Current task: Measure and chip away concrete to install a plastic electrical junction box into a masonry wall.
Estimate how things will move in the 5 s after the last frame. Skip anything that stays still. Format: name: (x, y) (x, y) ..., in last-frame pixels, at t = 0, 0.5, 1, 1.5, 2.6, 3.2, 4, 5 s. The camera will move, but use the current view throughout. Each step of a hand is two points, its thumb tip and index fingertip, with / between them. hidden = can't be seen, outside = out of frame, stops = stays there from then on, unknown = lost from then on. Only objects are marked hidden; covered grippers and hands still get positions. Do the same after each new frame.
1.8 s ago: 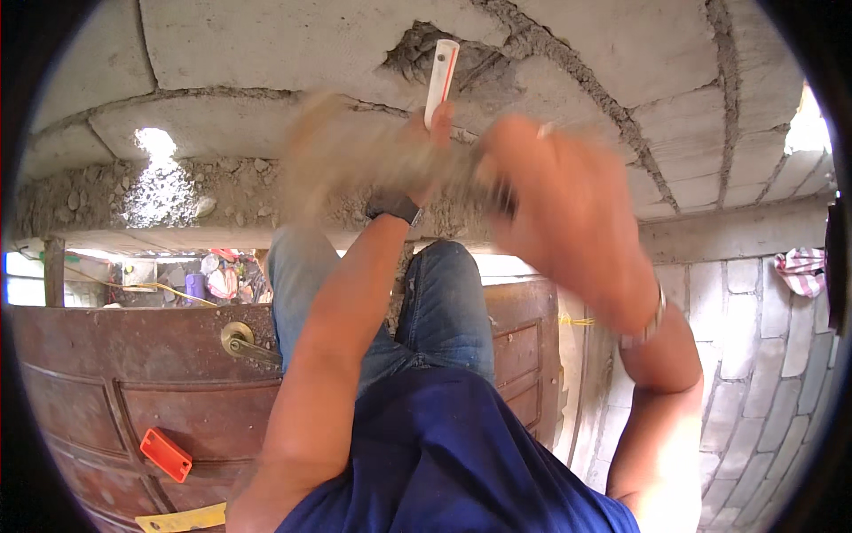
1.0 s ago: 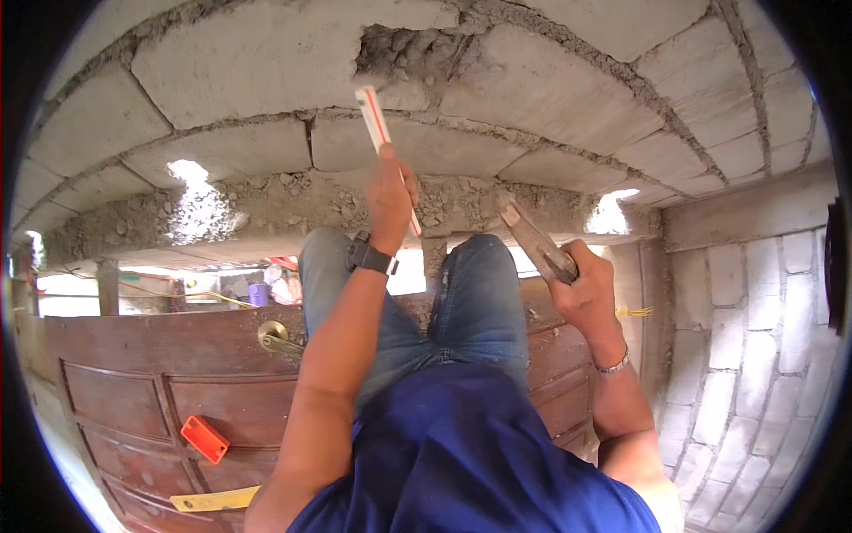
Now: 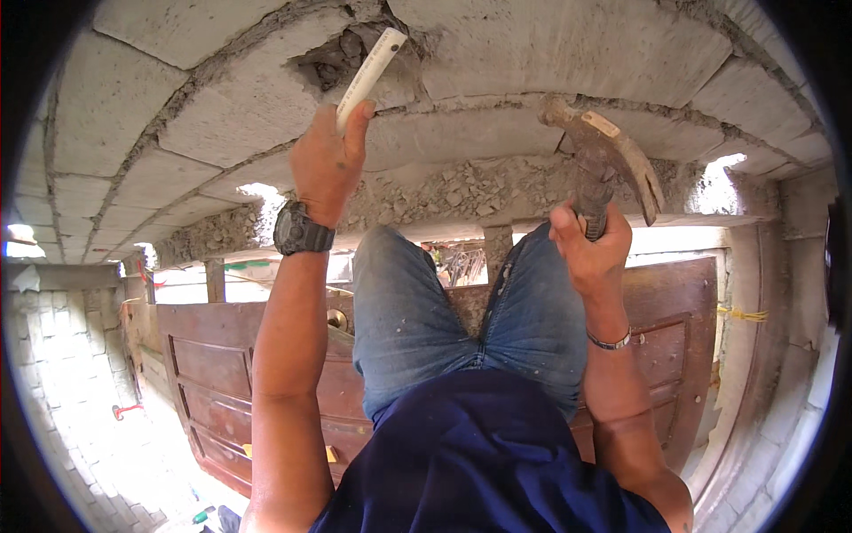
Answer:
claw hammer: (598, 169) (576, 112) (561, 156) (441, 98) (557, 128) (543, 150) (527, 199) (435, 118)
white pipe chisel with nail: (354, 100) (351, 91) (349, 84) (337, 89) (333, 144) (338, 116) (323, 135) (346, 120)
left hand: (370, 108)/(342, 128) (370, 99)/(332, 124) (359, 96)/(315, 122) (355, 90)/(314, 112) (336, 156)/(313, 173) (351, 128)/(322, 148) (338, 145)/(311, 155) (351, 136)/(330, 151)
right hand: (552, 209)/(561, 201) (471, 119)/(475, 124) (456, 123)/(455, 128) (428, 121)/(443, 113) (512, 156)/(523, 175) (501, 182)/(514, 194) (465, 212)/(483, 191) (425, 156)/(433, 146)

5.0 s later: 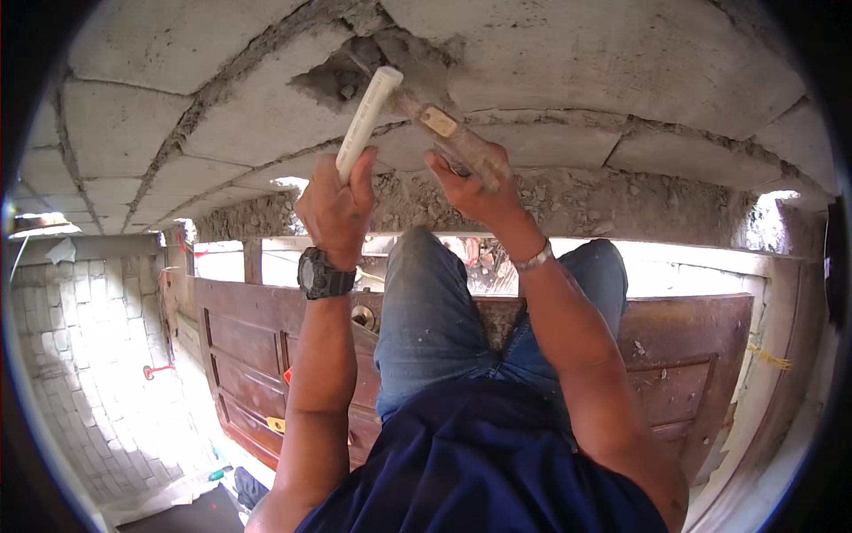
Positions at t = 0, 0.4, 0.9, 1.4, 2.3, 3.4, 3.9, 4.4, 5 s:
claw hammer: (453, 140) (417, 129) (530, 236) (591, 228) (455, 130) (602, 279) (618, 256) (596, 256) (360, 317)
white pipe chisel with nail: (358, 139) (331, 134) (343, 148) (352, 141) (353, 135) (420, 172) (354, 177) (427, 257) (325, 357)
left hand: (363, 157)/(343, 171) (352, 152)/(333, 178) (356, 162)/(334, 176) (369, 156)/(349, 173) (366, 152)/(344, 177) (427, 182)/(408, 189) (364, 179)/(366, 190) (436, 251)/(445, 264) (321, 339)/(330, 329)
right hand: (441, 183)/(450, 172) (430, 176)/(443, 167) (464, 217)/(472, 206) (461, 204)/(456, 195) (435, 174)/(453, 166) (570, 304)/(583, 290) (582, 288)/(590, 298) (554, 295)/(569, 305) (334, 371)/(327, 343)

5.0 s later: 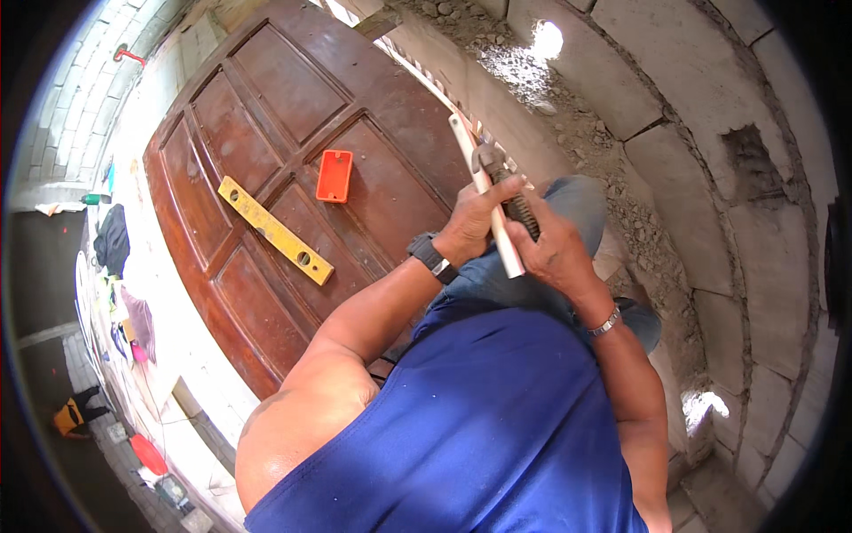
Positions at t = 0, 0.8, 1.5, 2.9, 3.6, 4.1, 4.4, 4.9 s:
claw hammer: (507, 191) (396, 264) stops
white pipe chisel with nail: (486, 196) (400, 256) stops
orange plastic junction box: (334, 176) (334, 176) hidden (755, 170) stops
left hand: (514, 181)/(518, 181) (382, 214)/(351, 219) (382, 155)/(364, 139) (751, 152)/(731, 151) (755, 152)/(735, 148) (757, 152)/(739, 146) (760, 155)/(740, 144) (757, 148)/(737, 140)
right hand: (516, 227)/(525, 194) (605, 271)/(602, 267) (722, 440)/(696, 416) (641, 324)/(648, 326) stops

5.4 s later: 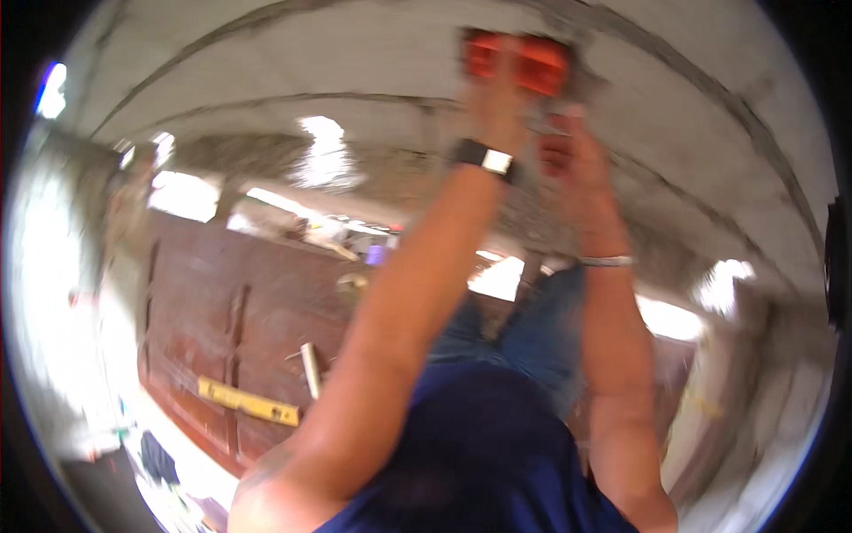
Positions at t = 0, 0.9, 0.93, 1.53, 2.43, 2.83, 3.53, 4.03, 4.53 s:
orange plastic junction box: (516, 63) (520, 64) (520, 62) (543, 64) (534, 60) (539, 61) (543, 65) (551, 64) (550, 64)
left hand: (512, 46)/(519, 65) (528, 53)/(526, 71) (523, 56)/(525, 75) (452, 332)/(441, 287) (451, 323)/(439, 284) (452, 322)/(441, 283) stops
right hand: (573, 116)/(549, 130) (571, 54)/(546, 60) (568, 53)/(545, 61) (581, 57)/(559, 72) (576, 57)/(553, 71) (579, 57)/(558, 69) (586, 59)/(562, 73) stops

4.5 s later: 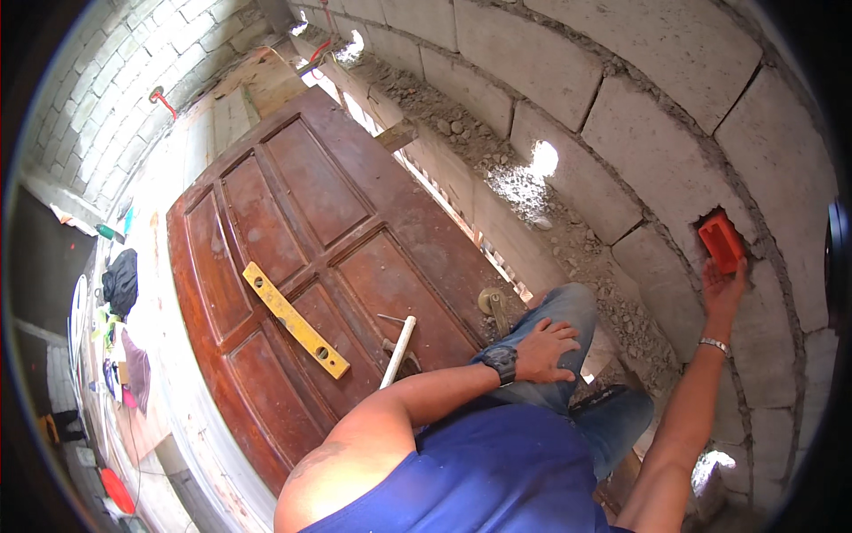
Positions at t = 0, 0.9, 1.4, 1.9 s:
orange plastic junction box: (720, 243) (717, 239) (717, 240) (521, 292)
left hand: (568, 379)/(577, 347) (567, 377)/(575, 346) (571, 369)/(574, 333) (517, 280)/(516, 266)
right hand: (745, 258)/(723, 254) (743, 257)/(724, 250) (738, 258)/(718, 252) (535, 317)/(524, 313)

